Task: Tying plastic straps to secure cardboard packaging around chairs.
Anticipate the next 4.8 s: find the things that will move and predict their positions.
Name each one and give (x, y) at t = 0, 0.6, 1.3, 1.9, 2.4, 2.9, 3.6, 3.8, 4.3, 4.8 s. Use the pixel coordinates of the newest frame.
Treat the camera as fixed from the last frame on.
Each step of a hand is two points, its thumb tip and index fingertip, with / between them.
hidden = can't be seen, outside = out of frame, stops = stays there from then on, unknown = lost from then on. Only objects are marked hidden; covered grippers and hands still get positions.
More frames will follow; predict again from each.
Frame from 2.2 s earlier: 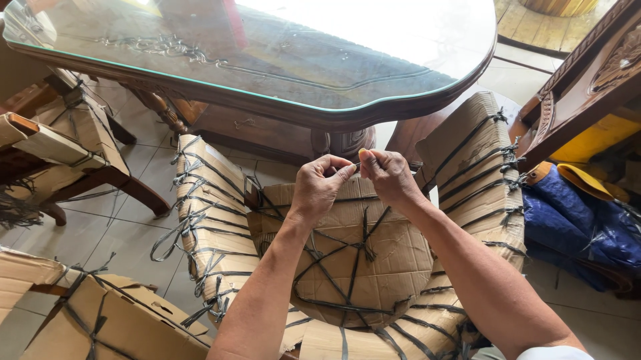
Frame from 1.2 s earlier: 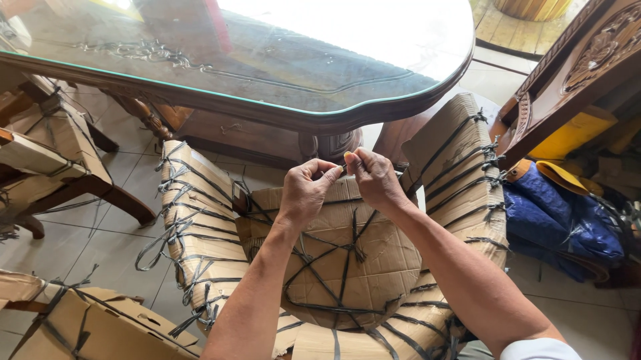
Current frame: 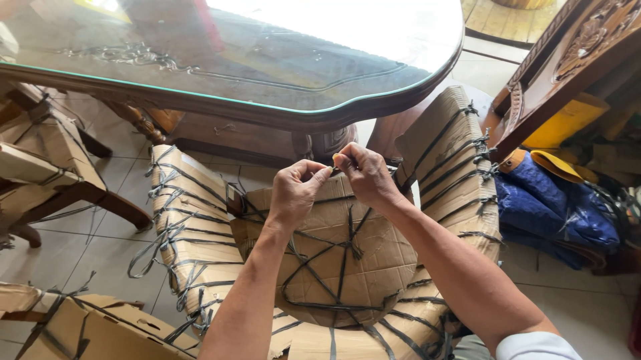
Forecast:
black plastic strap: (334, 169) (348, 150) (349, 148) (341, 152) (319, 180) (334, 155) (321, 178) (324, 176) (330, 180) (323, 177)
left hand: (330, 173)/(330, 172) (313, 167)/(313, 167) (306, 165)/(306, 172) (297, 164)/(297, 181) (322, 178)/(320, 192) (291, 166)/(291, 182) (321, 177)/(320, 191) (320, 171)/(317, 196) (324, 183)/(321, 186) (317, 173)/(315, 186)
right hand: (335, 158)/(336, 166) (383, 125)/(378, 143) (392, 124)/(383, 137) (388, 130)/(377, 154) (321, 177)/(330, 197) (376, 135)/(369, 159) (324, 184)/(323, 175) (330, 176)/(330, 182) (333, 170)/(335, 185) (335, 173)/(336, 183)

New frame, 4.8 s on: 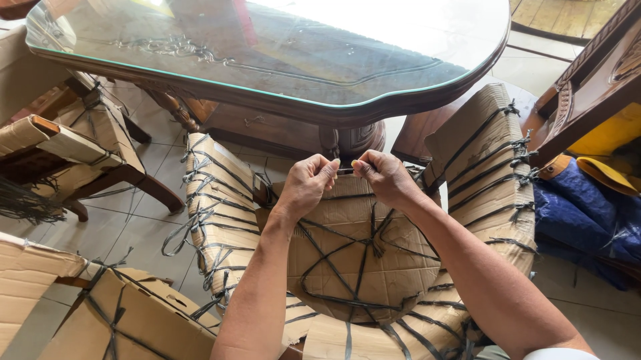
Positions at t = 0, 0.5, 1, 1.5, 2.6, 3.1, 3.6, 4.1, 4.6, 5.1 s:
black plastic strap: (345, 169) (334, 170) (350, 167) (354, 170) (361, 192) (368, 230) (422, 243) (483, 253) (542, 245) (557, 228)
left hand: (338, 164)/(336, 178) (273, 134)/(286, 160) (351, 154)/(353, 179) (354, 169)/(352, 169) (354, 196)/(350, 195) (368, 231)/(361, 228) (411, 247)/(402, 251) (412, 239)/(408, 240) (410, 199)/(395, 204) (502, 184)/(493, 188)
right hand: (357, 165)/(357, 175) (354, 171)/(354, 181) (351, 170)/(342, 161) (352, 168)/(347, 167) unknown

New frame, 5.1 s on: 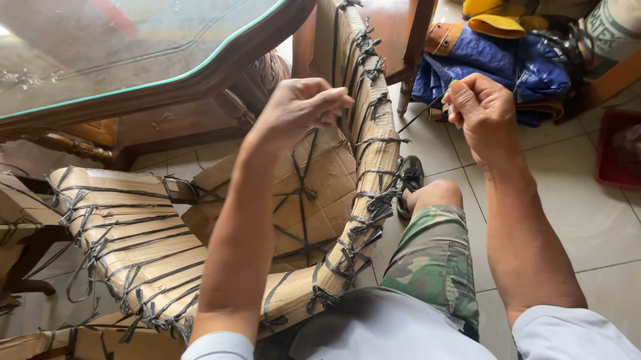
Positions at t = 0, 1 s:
black plastic strap: (419, 115) (381, 98)
left hand: (344, 97)/(342, 104) (388, 112)/(388, 108)
right hand: (454, 83)/(452, 99) (378, 66)/(379, 80)

